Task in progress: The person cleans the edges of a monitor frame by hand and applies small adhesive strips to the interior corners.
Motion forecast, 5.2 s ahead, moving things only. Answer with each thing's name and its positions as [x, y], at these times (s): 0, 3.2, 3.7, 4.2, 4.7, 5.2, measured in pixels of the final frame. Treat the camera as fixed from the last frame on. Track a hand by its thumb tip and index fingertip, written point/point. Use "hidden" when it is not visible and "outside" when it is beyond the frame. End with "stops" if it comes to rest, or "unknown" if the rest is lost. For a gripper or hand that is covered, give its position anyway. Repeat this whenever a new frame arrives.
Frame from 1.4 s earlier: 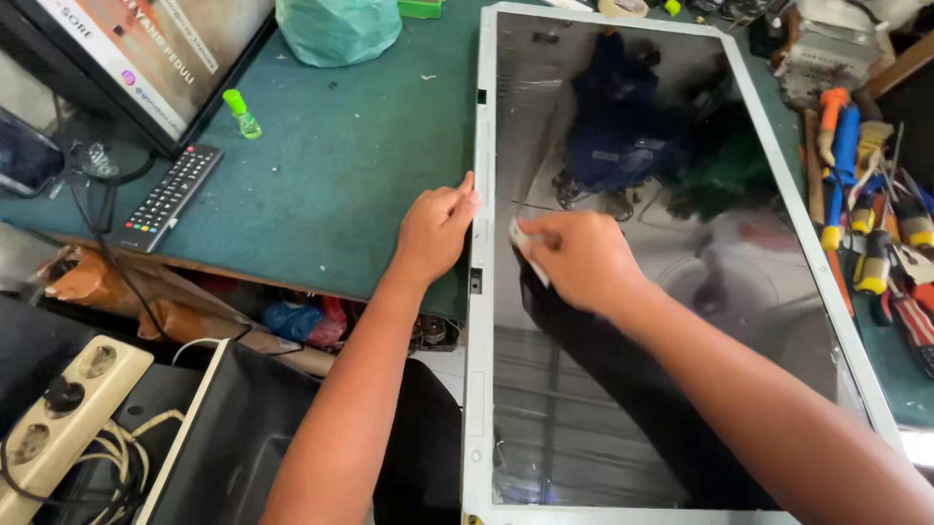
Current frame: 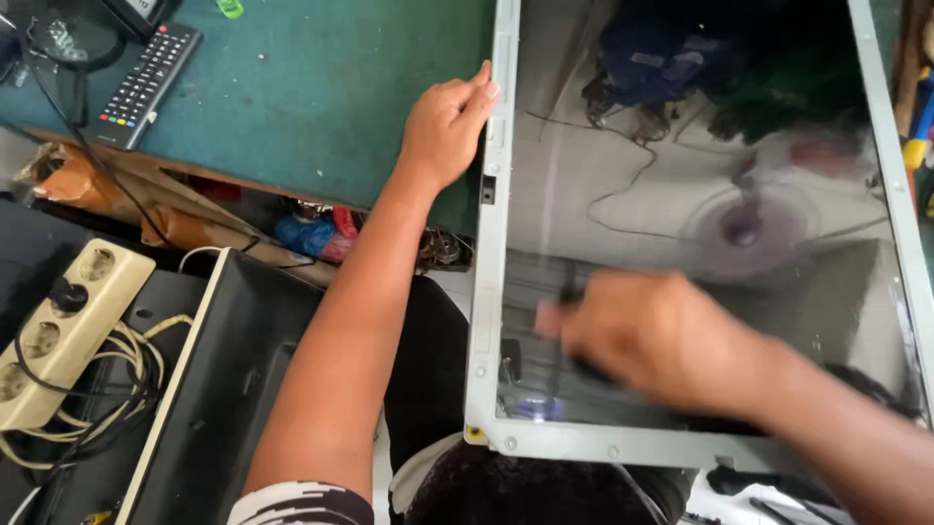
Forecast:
small flat metal blade: hidden [731, 347] [771, 352] [800, 351] [707, 325] [675, 336]
left hand: [493, 93]/[457, 132] [593, 315]/[633, 216] [702, 348]/[708, 256] [588, 135]/[618, 88] [726, 338]/[689, 236] [700, 367]/[686, 255]
right hand: [573, 346]/[566, 349] [744, 375]/[764, 333] [776, 382]/[799, 333] [800, 378]/[806, 353] [707, 356]/[722, 316] [681, 364]/[711, 347]

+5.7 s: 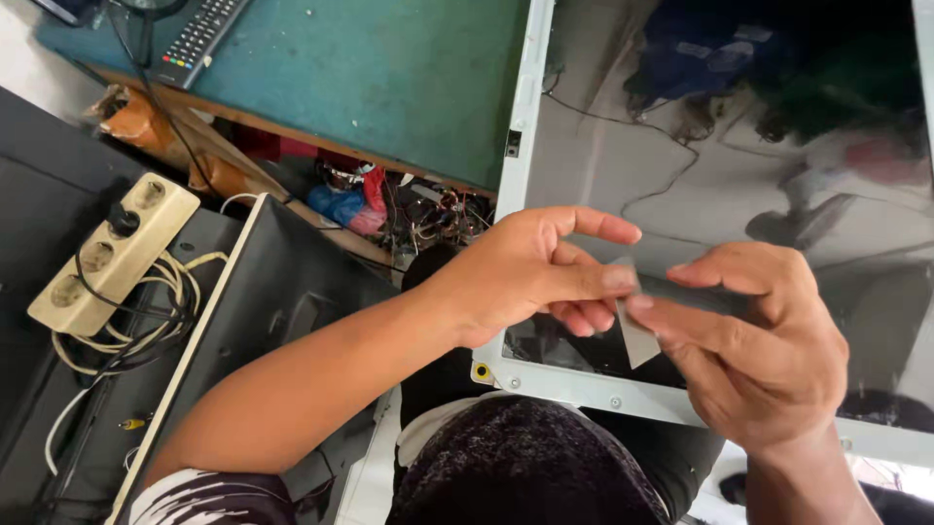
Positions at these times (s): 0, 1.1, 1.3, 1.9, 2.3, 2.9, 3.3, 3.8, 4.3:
small flat metal blade: [632, 311] [518, 341] [518, 341] [517, 342] [516, 343] [519, 328] [516, 344] [526, 348] hidden
left hand: [627, 284]/[637, 250] [483, 347]/[487, 304] stops
right hand: [666, 311]/[648, 316] [542, 348]/[529, 349] [542, 341]/[530, 336] [537, 323]/[536, 327] [546, 349]/[522, 342] [547, 343]/[523, 336] [553, 348]/[518, 341] [563, 344]/[527, 342] [559, 341]/[528, 333]

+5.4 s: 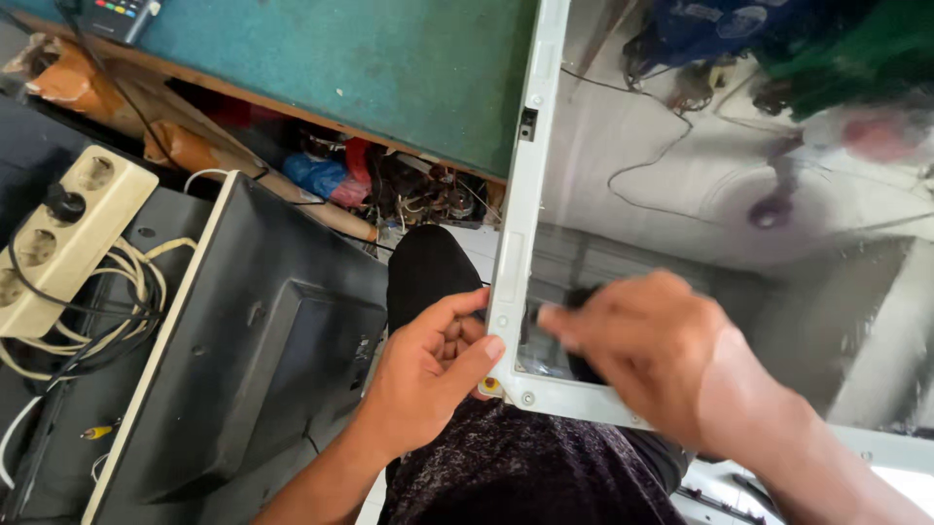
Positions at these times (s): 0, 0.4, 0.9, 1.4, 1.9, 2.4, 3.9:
right hand: [569, 342]/[558, 340] [582, 330]/[555, 309] [583, 360]/[544, 347] [579, 333]/[556, 333] [579, 342]/[544, 335] [586, 357]/[543, 355] [569, 359]/[542, 335]

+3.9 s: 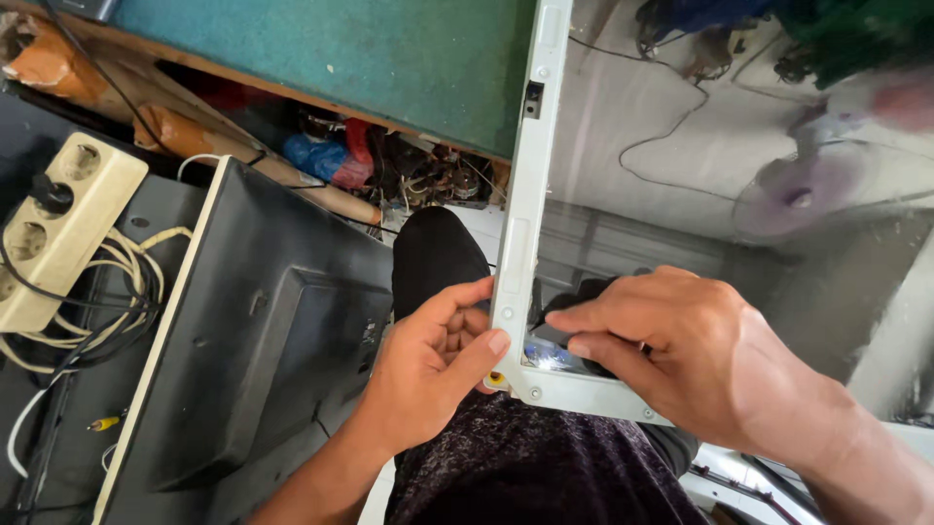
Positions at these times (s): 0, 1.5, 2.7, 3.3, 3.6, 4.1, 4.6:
small flat metal blade: [553, 334] [549, 354] [635, 343] [697, 363] [707, 358] [636, 350] hidden
left hand: [502, 350]/[500, 293] [500, 350]/[498, 294] [511, 373]/[539, 335] [470, 334]/[523, 367] [511, 326]/[498, 317] [498, 329]/[461, 327] [452, 326]/[461, 319]
right hand: [579, 355]/[551, 329] [576, 364]/[544, 348] [672, 365]/[634, 334] [734, 392]/[706, 361] [742, 388]/[714, 355] [668, 378]/[642, 348] [587, 353]/[542, 350]

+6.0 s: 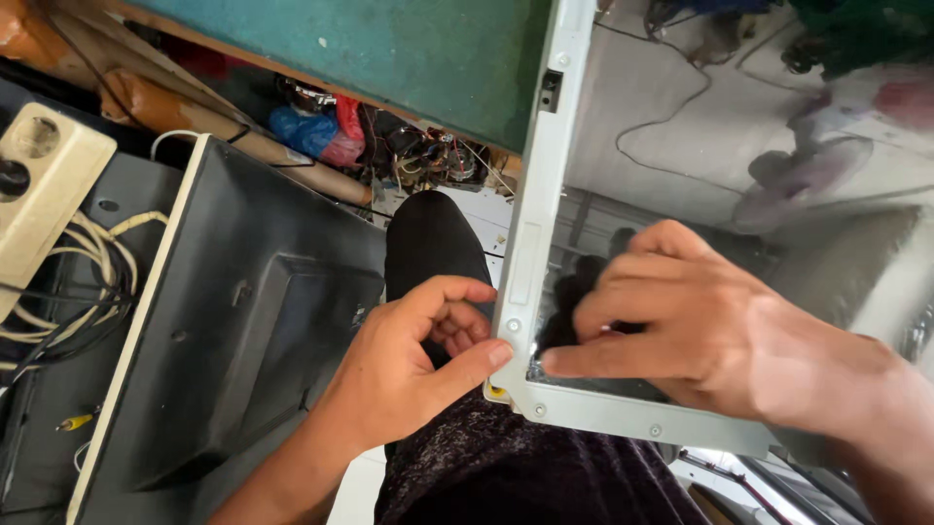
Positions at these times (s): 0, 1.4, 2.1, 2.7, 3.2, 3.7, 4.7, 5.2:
small flat metal blade: hidden hidden [610, 353] [587, 311] [567, 304] hidden hidden hidden
left hand: [505, 360]/[495, 313] [504, 358]/[497, 313] [559, 388]/[561, 328] [428, 296]/[435, 268] [497, 369]/[507, 344] [515, 434]/[526, 401] [502, 344]/[508, 289] [508, 348]/[512, 293]
right hand: [596, 342]/[551, 370] [601, 345]/[558, 381] [640, 388]/[623, 330] [609, 332]/[596, 326] [587, 329]/[582, 325] [590, 352]/[572, 338] [582, 355]/[568, 346] [587, 365]/[568, 354]

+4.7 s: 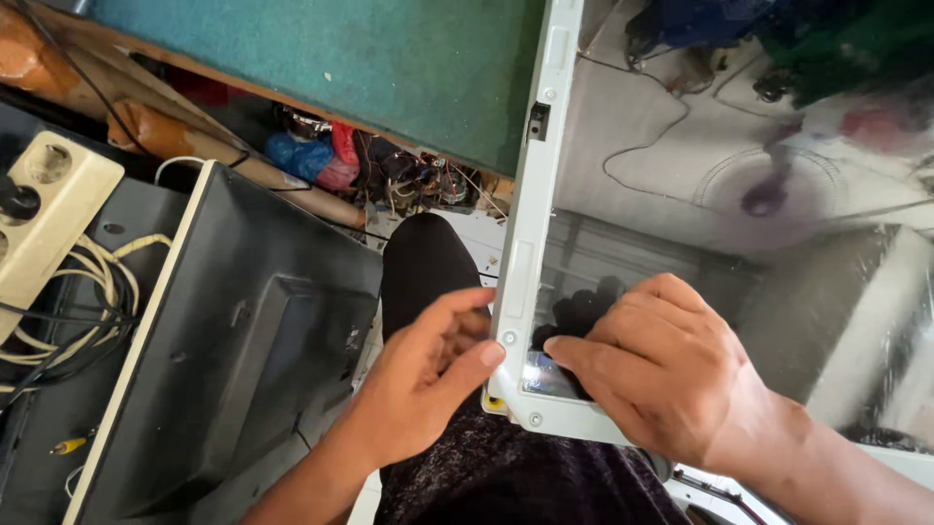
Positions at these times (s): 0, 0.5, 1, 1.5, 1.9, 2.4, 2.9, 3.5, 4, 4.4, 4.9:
left hand: [495, 356]/[500, 305] [501, 361]/[504, 309] [517, 373]/[506, 304] [506, 398]/[504, 300] [504, 396]/[502, 297] [503, 396]/[495, 297] [502, 397]/[498, 297] [500, 394]/[500, 296] [497, 393]/[495, 297] [488, 388]/[481, 300] [629, 509]/[649, 386]
right hand: [571, 364]/[558, 356] [576, 373]/[558, 364] [582, 393]/[558, 382] [572, 362]/[566, 359] [583, 347]/[569, 337] [567, 371]/[576, 369] [571, 364]/[557, 357] [621, 360]/[595, 395] [709, 380]/[677, 414] [672, 361]/[656, 405] [808, 419]/[809, 385]

